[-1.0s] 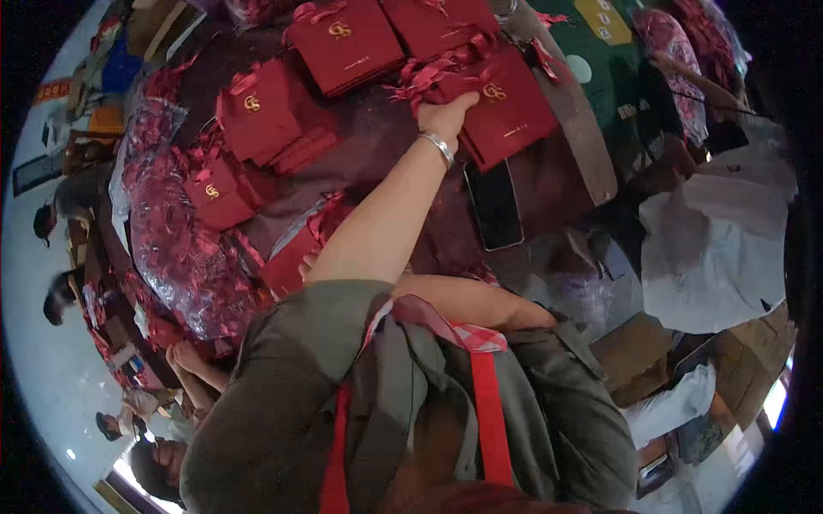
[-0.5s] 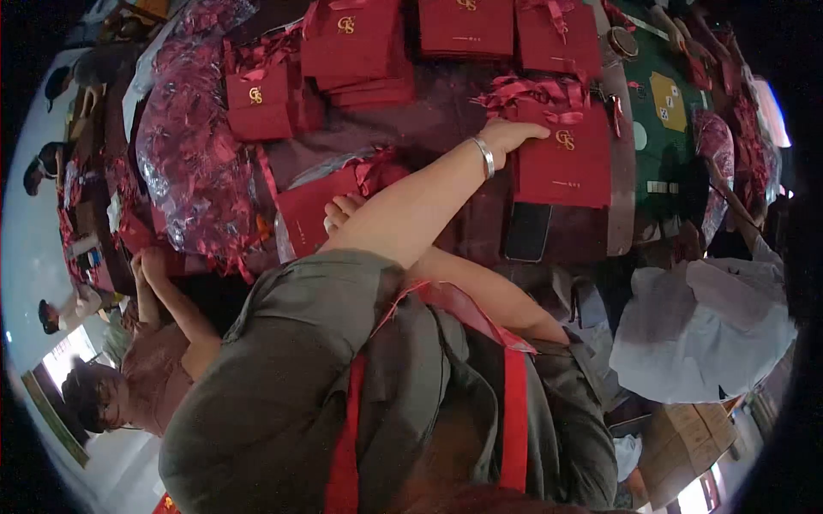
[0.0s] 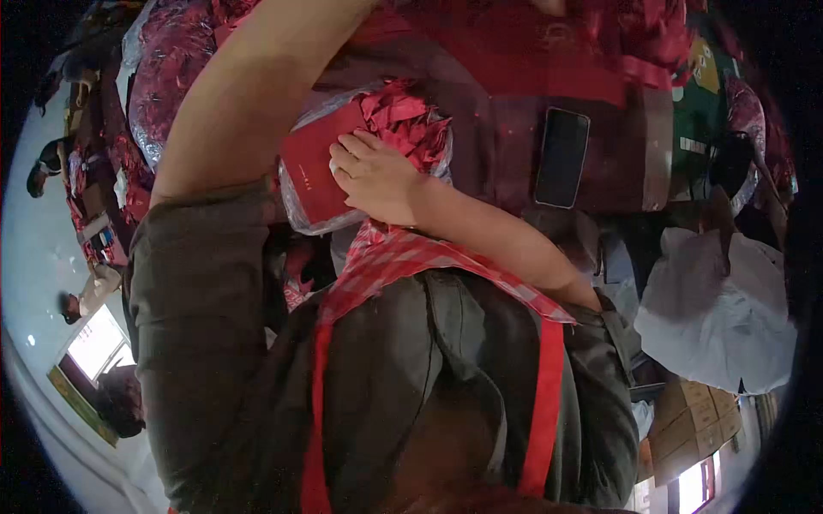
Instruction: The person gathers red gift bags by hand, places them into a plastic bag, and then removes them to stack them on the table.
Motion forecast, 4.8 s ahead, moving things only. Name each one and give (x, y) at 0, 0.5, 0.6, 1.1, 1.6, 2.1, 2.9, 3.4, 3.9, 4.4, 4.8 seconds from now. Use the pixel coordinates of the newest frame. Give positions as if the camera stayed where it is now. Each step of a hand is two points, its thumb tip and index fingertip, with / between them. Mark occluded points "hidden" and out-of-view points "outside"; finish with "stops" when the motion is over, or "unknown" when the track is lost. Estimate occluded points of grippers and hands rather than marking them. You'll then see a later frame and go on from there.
stack of red gift bags with ribbon handles: (540, 45) (532, 67) (551, 38) (548, 40) (384, 50) (262, 94) (292, 183) (311, 172) (312, 166) (315, 165) (321, 164)
left hand: (530, 31)/(528, 9) (519, 62)/(520, 37) (530, 41)/(529, 17) (503, 6)/(526, 3) unknown

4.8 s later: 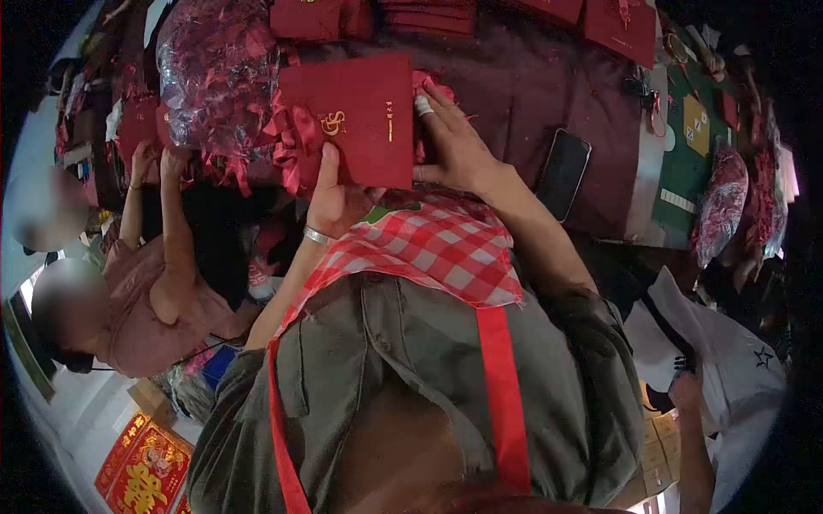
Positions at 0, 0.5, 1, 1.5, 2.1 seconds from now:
stack of red gift bags with ribbon handles: (350, 122) (351, 125) (348, 118) (343, 118) (324, 114)
left hand: (324, 144)/(361, 136) (327, 143)/(364, 134) (331, 141)/(365, 139) (276, 158)/(289, 161) (268, 127)/(263, 116)
right hand: (411, 172)/(419, 95) (419, 140)/(416, 81) (340, 135)/(333, 95) (347, 135)/(336, 99) (354, 126)/(345, 94)

